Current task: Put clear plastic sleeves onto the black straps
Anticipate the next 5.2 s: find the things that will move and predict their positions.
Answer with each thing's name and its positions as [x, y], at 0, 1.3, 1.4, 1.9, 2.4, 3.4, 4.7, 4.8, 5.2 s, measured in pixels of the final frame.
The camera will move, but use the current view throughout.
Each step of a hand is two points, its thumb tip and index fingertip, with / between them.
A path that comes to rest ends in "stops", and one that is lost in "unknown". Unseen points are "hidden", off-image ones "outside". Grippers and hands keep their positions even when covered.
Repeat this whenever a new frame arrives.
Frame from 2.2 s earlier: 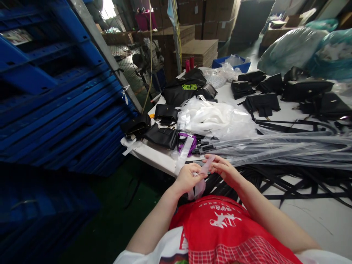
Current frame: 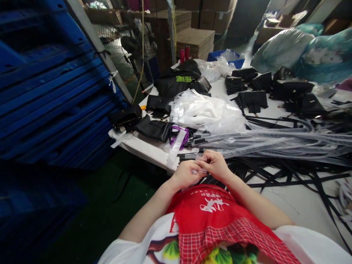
clear plastic sleeve: [198, 167] [195, 175] [194, 175] [194, 176] [204, 178] [191, 170] [188, 167] [188, 167] [191, 169]
black strap: hidden hidden [230, 183] [231, 177] [256, 150] [217, 142] [233, 137] [232, 137] [220, 144]
left hand: [206, 174]/[205, 175] [202, 176]/[202, 179] [202, 176]/[201, 179] [200, 173]/[198, 177] [207, 179]/[205, 182] [199, 169]/[198, 171] [190, 177]/[193, 181] [191, 178]/[193, 181] [196, 179]/[198, 181]
right hand: [196, 161]/[205, 166] [228, 176]/[230, 181] [224, 179]/[228, 183] [228, 171]/[226, 171] [244, 148]/[230, 151] [218, 142]/[204, 146] [232, 135]/[224, 137] [230, 135]/[223, 137] [217, 145]/[210, 147]

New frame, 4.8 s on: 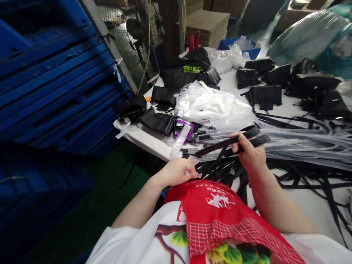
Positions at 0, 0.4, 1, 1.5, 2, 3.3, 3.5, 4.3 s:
clear plastic sleeve: [191, 164] [194, 166] [198, 173] [198, 175] [201, 176] [205, 165] [203, 173] [197, 179]
black strap: [242, 137] [227, 143] [225, 142] [226, 153] [222, 161] [221, 141] [219, 145] [224, 159]
left hand: [193, 175]/[196, 179] [199, 178]/[201, 179] [203, 176]/[206, 175] [209, 175]/[207, 175] [211, 178]/[207, 178] [212, 163]/[207, 155] [216, 165]/[213, 173] [217, 169]/[211, 177]
right hand: [240, 135]/[231, 136] [224, 144]/[216, 145] [222, 145]/[213, 148] [234, 145]/[221, 152] [223, 159]/[213, 165] [214, 146]/[209, 154] [213, 148]/[207, 154] [241, 129]/[236, 131]

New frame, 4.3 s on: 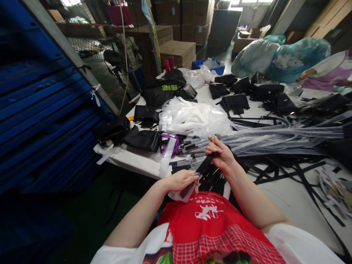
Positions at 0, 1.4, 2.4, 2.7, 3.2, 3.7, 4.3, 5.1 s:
clear plastic sleeve: [184, 191] [173, 193] [181, 190] [184, 187] [179, 190] [171, 197] [177, 194] [178, 189]
black strap: [205, 166] [193, 163] [203, 159] [198, 163] [191, 167] [192, 170] [205, 152] [196, 151]
left hand: [201, 177]/[198, 186] [194, 167]/[190, 177] [193, 176]/[191, 186] [196, 168]/[195, 177] [191, 172]/[189, 182] [184, 182]/[182, 191] [190, 175]/[190, 186] [199, 154]/[198, 166]
right hand: [213, 136]/[211, 139] [199, 138]/[199, 140] [213, 132]/[214, 134] [196, 147]/[196, 150] [196, 145]/[194, 150] [201, 143]/[198, 149] [202, 141]/[190, 147] [192, 141]/[181, 144]

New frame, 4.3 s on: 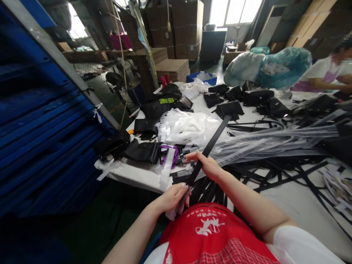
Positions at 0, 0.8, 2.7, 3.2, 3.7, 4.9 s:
clear plastic sleeve: [177, 207] [176, 200] [165, 147] [194, 154] [253, 114] hidden
black strap: [201, 161] [191, 161] [184, 149] [208, 153] [253, 114] hidden
clear plastic sleeve: hidden hidden hidden hidden [197, 154] [184, 172]
left hand: [189, 186]/[190, 197] [194, 163]/[194, 175] unknown
right hand: [197, 150]/[187, 157] [186, 151]/[177, 155] [243, 165]/[242, 160] [308, 147]/[306, 147] outside [183, 180]/[185, 189]

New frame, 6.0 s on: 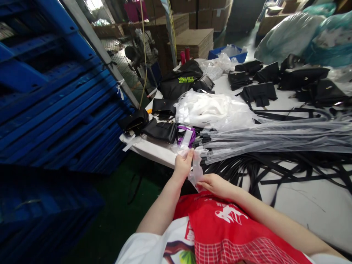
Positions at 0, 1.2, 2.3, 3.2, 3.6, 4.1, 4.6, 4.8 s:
clear plastic sleeve: [196, 170] [194, 163] [199, 161] [207, 160] [207, 163] [193, 170] [205, 183] [205, 183]
left hand: [193, 150]/[195, 159] [206, 157]/[203, 161] [196, 148]/[194, 149] [201, 152]/[199, 154] [211, 156]/[214, 156] [196, 167]/[195, 168] [209, 190]/[206, 193] [209, 188]/[206, 193]
right hand: [198, 184]/[200, 192] [201, 175]/[197, 167] [201, 168]/[199, 171] [208, 158]/[207, 161] [208, 160]/[205, 161] [246, 167]/[244, 167] [234, 181]/[238, 183] [238, 181]/[239, 182]

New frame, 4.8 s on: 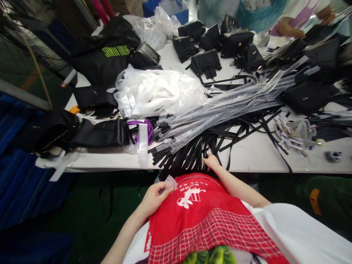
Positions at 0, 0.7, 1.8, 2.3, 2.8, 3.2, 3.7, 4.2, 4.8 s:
clear plastic sleeve: [169, 184] [164, 184] [148, 187] [154, 182] [155, 183] [156, 180] [165, 177] [163, 178] [165, 174]
black strap: [206, 158] [200, 140] [191, 148] [190, 151] [189, 153] [190, 154] [186, 157] [193, 145] [184, 151]
left hand: [173, 188]/[172, 193] [168, 195]/[168, 194] [153, 194]/[158, 192] [157, 189]/[164, 188] [158, 189]/[166, 187] [157, 185]/[167, 184] [167, 180]/[172, 182] [169, 179]/[168, 184] [168, 174]/[171, 180]
right hand: [202, 160]/[203, 159] [182, 131]/[176, 142] [186, 147]/[182, 149] [190, 144]/[187, 149] [189, 146]/[186, 152] [190, 148]/[186, 154] [177, 159]/[171, 161] [196, 139]/[186, 140] [175, 160]/[168, 160]

